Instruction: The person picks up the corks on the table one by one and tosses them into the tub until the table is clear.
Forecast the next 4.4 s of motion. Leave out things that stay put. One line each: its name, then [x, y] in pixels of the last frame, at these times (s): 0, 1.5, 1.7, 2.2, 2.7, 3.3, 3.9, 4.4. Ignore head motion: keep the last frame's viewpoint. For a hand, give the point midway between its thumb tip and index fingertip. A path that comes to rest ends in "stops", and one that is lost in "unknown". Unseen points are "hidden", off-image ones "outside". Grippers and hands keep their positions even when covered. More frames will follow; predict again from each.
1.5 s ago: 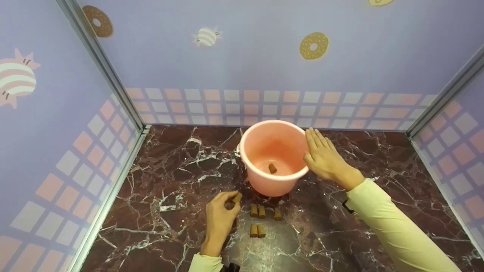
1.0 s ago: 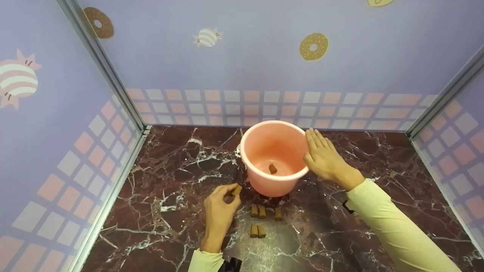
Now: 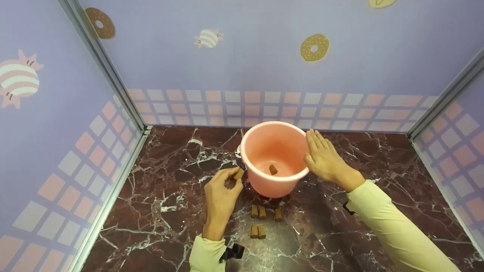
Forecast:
brown cork: [239, 175] [255, 158] [255, 158] [263, 160] [271, 162] stops
left hand: [236, 171] [253, 155] [253, 154] [253, 154] [254, 154] [252, 156] [249, 160] [247, 165]

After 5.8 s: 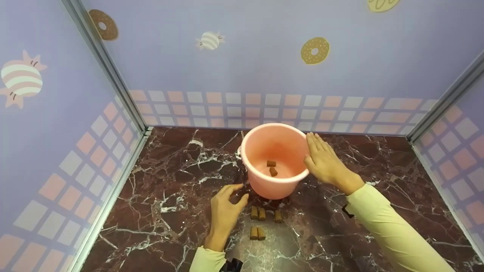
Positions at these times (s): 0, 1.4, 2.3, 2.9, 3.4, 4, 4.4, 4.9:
left hand: [243, 186] [248, 204] [250, 210] [250, 211] [251, 211] [251, 209] stops

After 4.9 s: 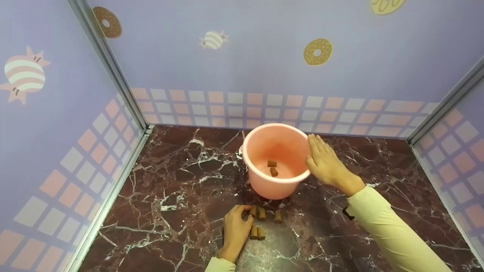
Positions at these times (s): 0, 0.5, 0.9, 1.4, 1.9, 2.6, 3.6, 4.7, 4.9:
brown cork: [253, 211] [252, 210] [253, 210] [252, 210] [253, 210] [249, 207] [247, 196] [247, 180] [248, 176]
left hand: [248, 208] [249, 207] [248, 207] [249, 206] [249, 207] [246, 203] [245, 192] [246, 175] [247, 172]

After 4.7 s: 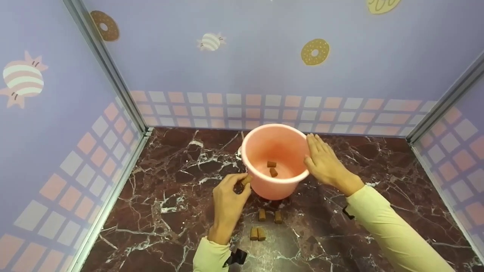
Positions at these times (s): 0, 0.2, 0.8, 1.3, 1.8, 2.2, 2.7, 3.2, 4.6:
brown cork: [246, 181] [247, 177] [253, 168] [258, 162] [259, 161] [255, 162] [256, 162] hidden hidden
left hand: [246, 176] [246, 173] [252, 164] [256, 159] [257, 158] [258, 157] [258, 156] [257, 157] [248, 172]

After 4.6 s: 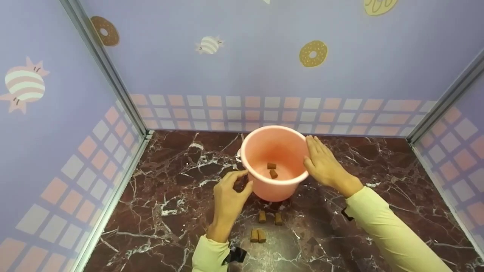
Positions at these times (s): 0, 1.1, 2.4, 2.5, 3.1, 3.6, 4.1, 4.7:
left hand: [247, 174] [243, 189] [242, 207] [242, 208] [246, 215] [250, 221] [251, 224] [253, 227]

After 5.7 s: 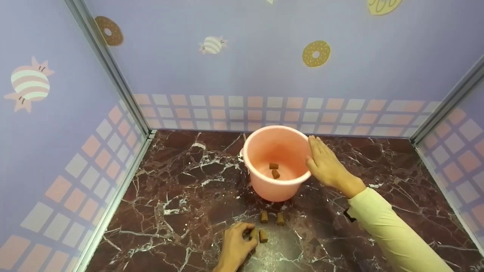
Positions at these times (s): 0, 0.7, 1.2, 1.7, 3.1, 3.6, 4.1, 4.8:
brown cork: [254, 233] [254, 232] [253, 230] [252, 230] [251, 228] [251, 226] [250, 225] [249, 220]
left hand: [252, 229] [252, 229] [250, 228] [250, 227] [249, 225] [249, 224] [248, 223] [246, 217]

